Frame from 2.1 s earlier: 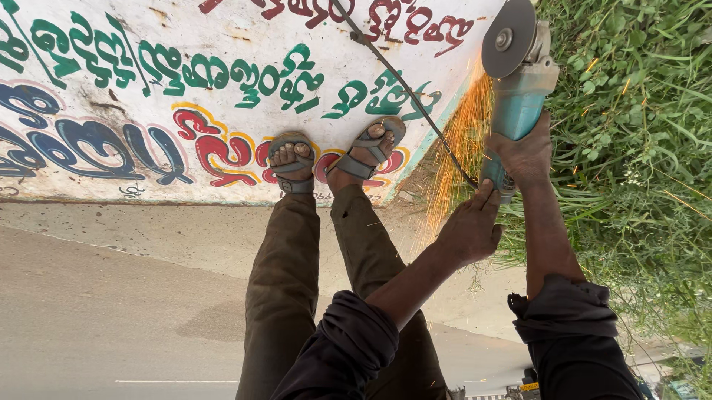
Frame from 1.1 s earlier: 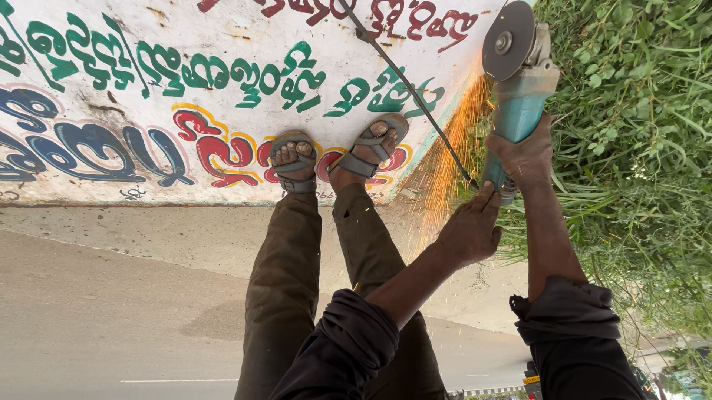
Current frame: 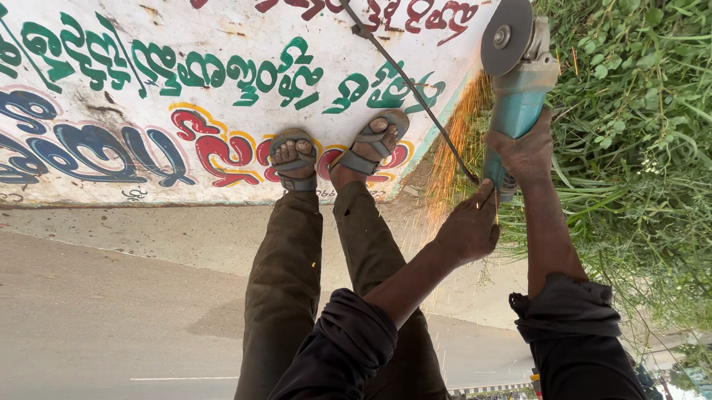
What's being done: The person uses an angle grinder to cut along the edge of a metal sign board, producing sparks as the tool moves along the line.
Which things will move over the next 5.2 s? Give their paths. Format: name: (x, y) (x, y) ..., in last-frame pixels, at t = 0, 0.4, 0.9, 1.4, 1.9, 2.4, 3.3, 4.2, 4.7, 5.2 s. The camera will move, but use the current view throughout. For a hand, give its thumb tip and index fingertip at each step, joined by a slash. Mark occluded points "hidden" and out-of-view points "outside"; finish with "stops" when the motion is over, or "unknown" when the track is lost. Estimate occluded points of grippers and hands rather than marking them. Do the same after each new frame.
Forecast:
left hand: (497, 226)/(493, 187) (496, 225)/(492, 187) (495, 225)/(490, 185) (492, 223)/(489, 186) (489, 227)/(486, 188) (487, 224)/(486, 187) (489, 222)/(482, 183) (486, 225)/(479, 184) (505, 207)/(487, 163) (498, 198)/(473, 156)

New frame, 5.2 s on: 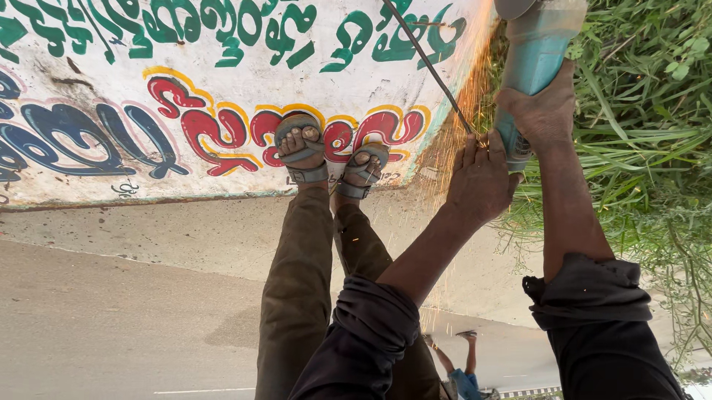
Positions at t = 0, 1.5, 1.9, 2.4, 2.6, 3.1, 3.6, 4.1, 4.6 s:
teal angle grinder: (535, 56) (529, 73) (544, 76) (546, 78) (534, 83) (528, 76) (525, 65) (526, 55) (525, 52)
black power cord: (431, 69) (431, 69) (459, 87) (449, 84) (359, 73) (326, 152) (341, 116) stops
left hand: (519, 177)/(488, 131) (448, 113)/(415, 75) (353, 6)/(323, 4) outside/(338, 8) (366, 72)/(364, 77) (352, 160)/(349, 165) (500, 178)/(467, 143) (512, 134)/(484, 102) (507, 134)/(482, 102)
right hand: (502, 95)/(545, 64) (497, 105)/(537, 78) (508, 109)/(546, 82) (510, 107)/(546, 81) (500, 112)/(541, 82) (502, 102)/(538, 73) (497, 91)/(539, 58) (496, 91)/(544, 54) (494, 87)/(542, 51)

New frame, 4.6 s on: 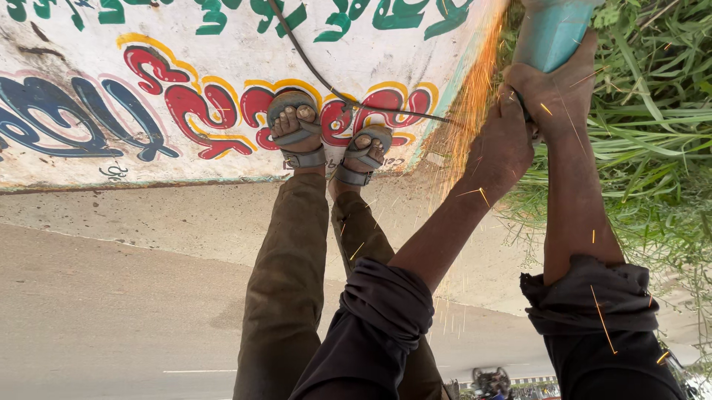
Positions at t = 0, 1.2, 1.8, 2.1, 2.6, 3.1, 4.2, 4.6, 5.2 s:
teal angle grinder: (553, 36) (545, 55) (547, 50) stops
left hand: (528, 127)/(501, 91) (528, 140)/(498, 102) (524, 136)/(497, 97) (527, 138)/(496, 99) (526, 139)/(495, 100) (526, 138)/(496, 102) (517, 143)/(491, 104) stops
right hand: (516, 75)/(573, 35) (513, 89)/(558, 57) (514, 87)/(561, 53) (512, 86)/(562, 52) (509, 88)/(563, 56) (511, 86)/(561, 53) (506, 90)/(555, 62) (506, 89)/(556, 59) (508, 85)/(556, 54)

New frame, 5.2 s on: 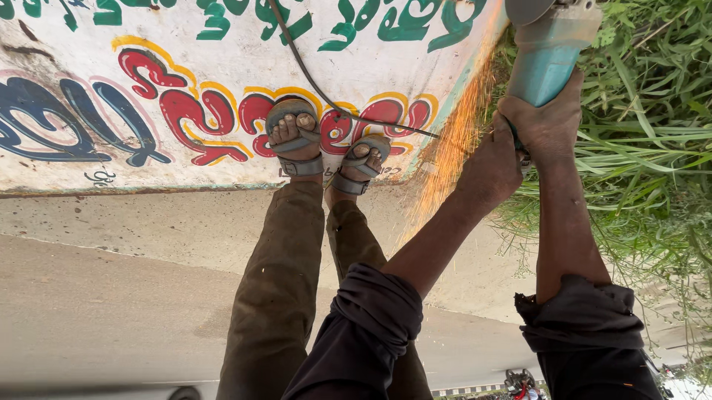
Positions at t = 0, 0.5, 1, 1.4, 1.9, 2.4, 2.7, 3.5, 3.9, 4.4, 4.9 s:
teal angle grinder: (544, 61) (551, 49) (541, 61) (541, 63) (540, 63) (542, 63) (538, 66) (537, 67) (537, 69) (533, 71) (529, 77)
left hand: (517, 152)/(489, 111) (521, 143)/(504, 108) (514, 154)/(489, 113) (523, 151)/(486, 109) (514, 152)/(485, 109) (514, 154)/(485, 109) (515, 152)/(484, 110) (511, 151)/(483, 112) (510, 157)/(485, 119) stops
right hand: (506, 97)/(554, 68) (515, 84)/(565, 54) (505, 101)/(555, 75) (504, 99)/(554, 72) (501, 101)/(550, 75) (502, 102)/(548, 78) (500, 104)/(548, 80) (500, 107)/(546, 83) (500, 109)/(545, 84) (494, 111)/(544, 84) (493, 115)/(541, 89)

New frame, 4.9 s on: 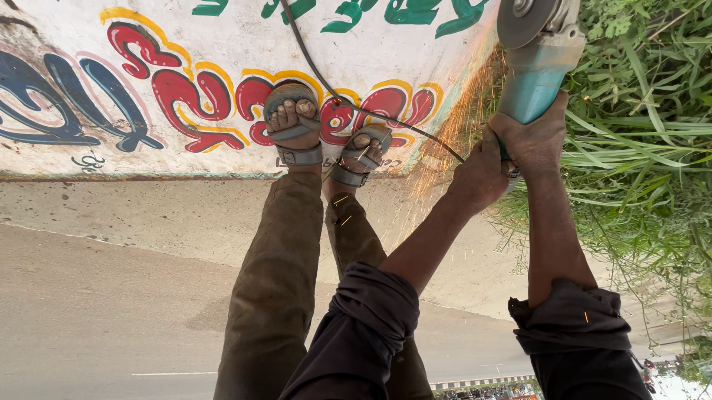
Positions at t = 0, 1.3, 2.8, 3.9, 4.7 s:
teal angle grinder: (532, 80) (571, 28) (525, 105) (518, 106) (518, 105)
left hand: (507, 163)/(481, 122) (528, 122)/(509, 101) (508, 189)/(476, 141) (501, 188)/(478, 151) (499, 186)/(472, 141)
right hand: (495, 117)/(543, 93) (541, 58)/(593, 19) (491, 136)/(538, 107) (485, 139)/(527, 117) (484, 136)/(528, 114)

